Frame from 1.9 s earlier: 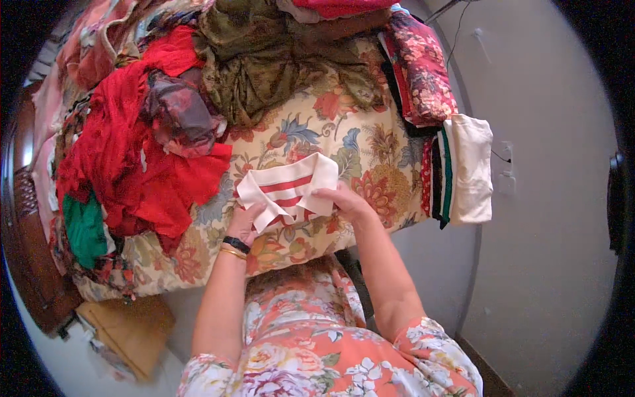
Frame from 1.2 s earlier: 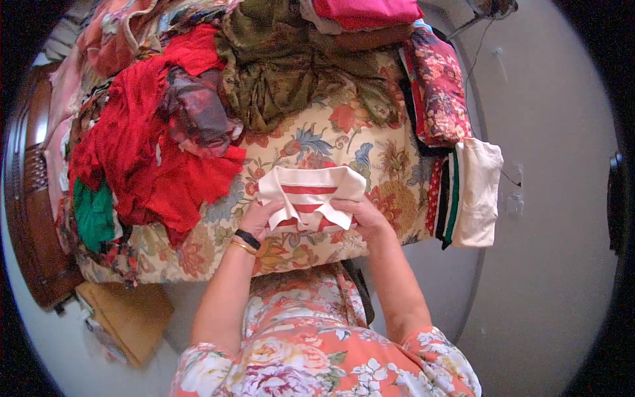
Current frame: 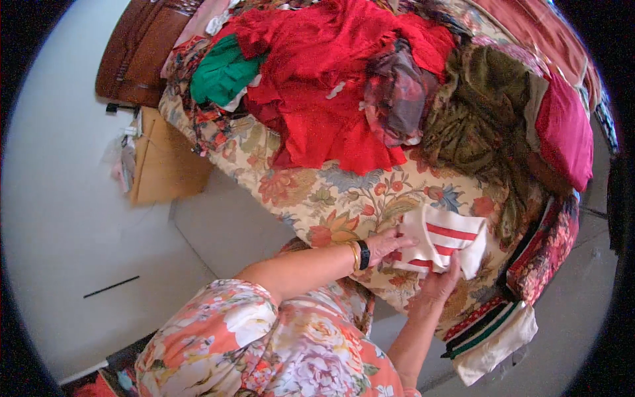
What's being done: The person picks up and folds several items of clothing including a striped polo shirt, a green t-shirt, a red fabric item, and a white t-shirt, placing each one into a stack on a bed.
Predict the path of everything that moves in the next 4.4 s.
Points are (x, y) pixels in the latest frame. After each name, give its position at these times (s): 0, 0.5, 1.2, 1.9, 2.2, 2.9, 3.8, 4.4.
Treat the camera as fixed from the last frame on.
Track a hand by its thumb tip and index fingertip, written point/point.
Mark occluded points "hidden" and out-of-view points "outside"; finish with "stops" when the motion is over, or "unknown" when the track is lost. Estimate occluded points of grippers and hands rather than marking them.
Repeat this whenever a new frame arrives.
red and white striped polo shirt: (442, 241) (514, 207) (505, 204) (505, 204) (505, 204) hidden hidden hidden
green t-shirt: (224, 71) (224, 71) (224, 71) (234, 129) (238, 190) (401, 259) (317, 282) (353, 311)
left hand: (416, 240)/(418, 236) (356, 227)/(354, 224) (230, 98)/(218, 80) (274, 206)/(274, 201) (280, 272)/(287, 256) (181, 126)/(190, 103) (234, 289)/(266, 278) (286, 280)/(281, 261)
right hand: (458, 252)/(454, 242) (521, 233)/(509, 215) (385, 250)/(400, 233) (349, 244)/(380, 211) (305, 260)/(303, 249) outside/(534, 384) outside/(427, 389) outside/(363, 395)

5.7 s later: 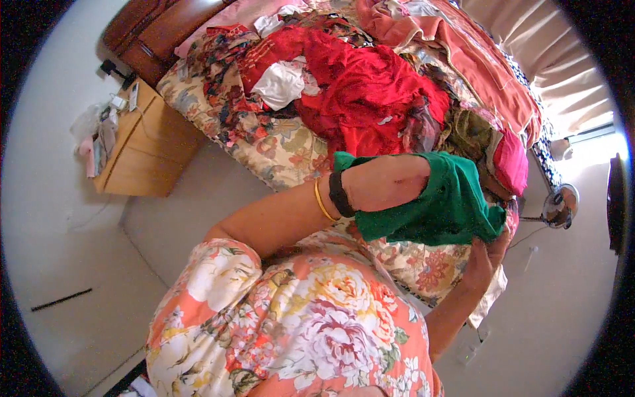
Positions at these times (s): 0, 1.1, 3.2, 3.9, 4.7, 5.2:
green t-shirt: (442, 203) (421, 221) (488, 251) (492, 292) (477, 186) (474, 177)
left hand: (424, 190)/(450, 173) (423, 194)/(433, 186) (392, 183)/(405, 169) (465, 226)/(492, 214) (476, 90)/(480, 89) (446, 72)/(449, 70)
right hand: (478, 239)/(499, 216) (485, 221)/(488, 208) (571, 275)/(579, 261) (572, 349)/(569, 345) (551, 256)/(551, 255) (520, 229)/(525, 219)

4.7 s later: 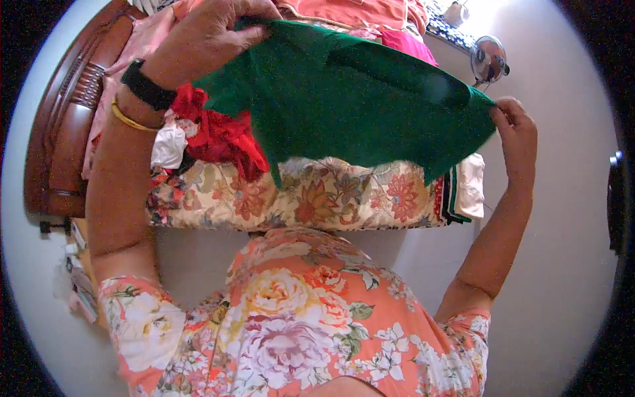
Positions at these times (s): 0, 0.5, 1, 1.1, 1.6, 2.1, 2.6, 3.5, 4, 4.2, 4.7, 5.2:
green t-shirt: (352, 104) (350, 98) (355, 91) (321, 186) (358, 101) (348, 92) (372, 66) (404, 114) (466, 154) (387, 163) (328, 185) (347, 169)
left hand: (270, 30)/(279, 25) (251, 36)/(256, 31) (271, 149)/(273, 142) (249, 190)/(253, 187) (272, 30)/(281, 20) (273, 17)/(282, 19) outside (399, 2)/(423, 18) (443, 95)/(451, 101) (341, 160)/(345, 168) (265, 187)/(256, 192) (344, 126)/(345, 136)
right hand: (493, 107)/(492, 106) (442, 106)/(441, 93) (411, 185)/(413, 181) (383, 221)/(382, 218) (469, 107)/(461, 90) (473, 74)/(462, 64) (493, 56)/(474, 38) (521, 117)/(508, 98) (523, 180)/(510, 167) (368, 206)/(367, 205) (272, 230)/(272, 232) (386, 191)/(377, 183)

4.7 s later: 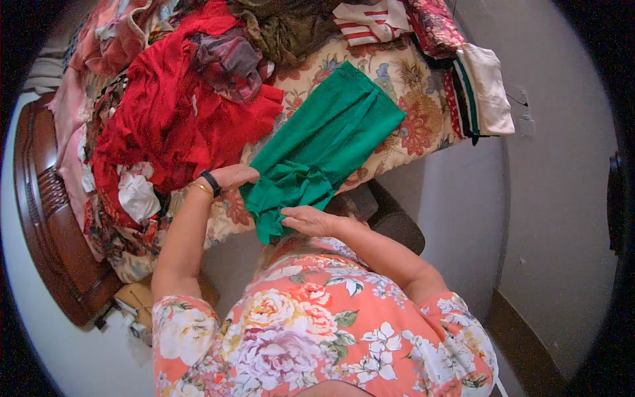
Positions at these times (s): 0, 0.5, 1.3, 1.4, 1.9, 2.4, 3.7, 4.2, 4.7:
green t-shirt: (322, 144) (337, 122) (341, 131) (337, 137) (336, 143) (335, 146) (342, 128) stops
left hand: (260, 176)/(254, 181) (313, 80)/(319, 86) (296, 127)/(291, 125) (293, 145)/(286, 144) (330, 178)/(329, 157) (318, 210)/(315, 186) (324, 148)/(325, 144) (316, 111)/(307, 114) (308, 116)/(295, 125)
right hand: (285, 220)/(287, 218) (389, 129)/(375, 121) (347, 163)/(346, 162) (349, 170)/(348, 170) (328, 182)/(324, 157) (319, 162)/(312, 144) (371, 162)/(365, 153) (386, 126)/(384, 126) (379, 115)/(392, 119)

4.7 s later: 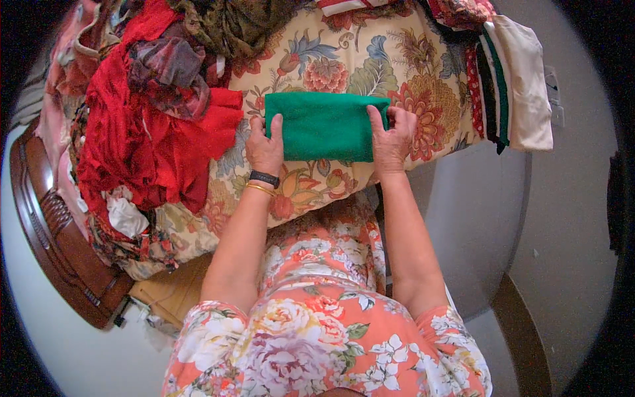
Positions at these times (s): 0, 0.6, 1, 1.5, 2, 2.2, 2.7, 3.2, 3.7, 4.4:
green t-shirt: (325, 127) (330, 128) (326, 123) (326, 123) (326, 123) (326, 123) (328, 118) (437, 144) (546, 129) (534, 86)
left hand: (279, 115)/(267, 124) (276, 118)/(269, 120) (328, 134)/(321, 101) (324, 138)/(314, 106) (286, 220)/(281, 201) (281, 225)/(277, 212) (270, 231)/(268, 219) (375, 166)/(383, 158) (502, 100)/(497, 83) (498, 31)/(493, 15)
right hand: (372, 110)/(389, 112) (394, 100)/(405, 103) (338, 129)/(347, 99) (337, 130)/(344, 99) (359, 145)/(365, 115) (336, 158)/(329, 124) (338, 134)/(328, 103) (431, 164)/(412, 145) (555, 178)/(546, 156) (522, 139)/(521, 129)

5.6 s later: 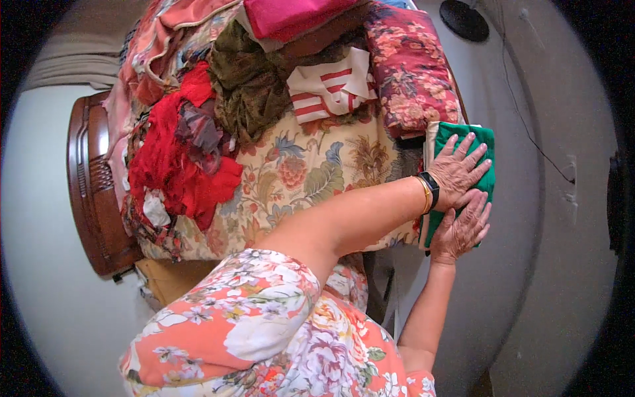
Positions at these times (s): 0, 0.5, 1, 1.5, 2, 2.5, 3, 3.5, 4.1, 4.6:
green t-shirt: (462, 174) (460, 188) stops
long red fabric: (161, 149) (161, 149) (161, 149) (161, 158) (186, 194) (196, 222) (210, 184) (225, 218) (197, 94) (199, 104)
red garment with white flowers: (213, 189) (213, 189) (213, 189) (213, 189) (213, 189) (213, 189) (213, 189) (213, 189) (213, 189) (187, 170)
left hand: (477, 193)/(488, 161) (443, 202)/(460, 175) (220, 216)/(206, 203) (177, 170)/(170, 164) (235, 271)/(246, 267) (188, 209)/(208, 205) (231, 206)/(239, 201) (229, 256)/(235, 244) (226, 253)/(228, 249) (212, 251)/(214, 246)
right hand: (451, 206)/(479, 191) (457, 208)/(483, 192) (432, 221)/(458, 213) (319, 280)/(325, 269) (226, 221)/(235, 208) (269, 297)/(277, 277) (273, 254)/(282, 218) (224, 195)/(228, 174) (193, 109)/(195, 81) (222, 179)/(229, 166)

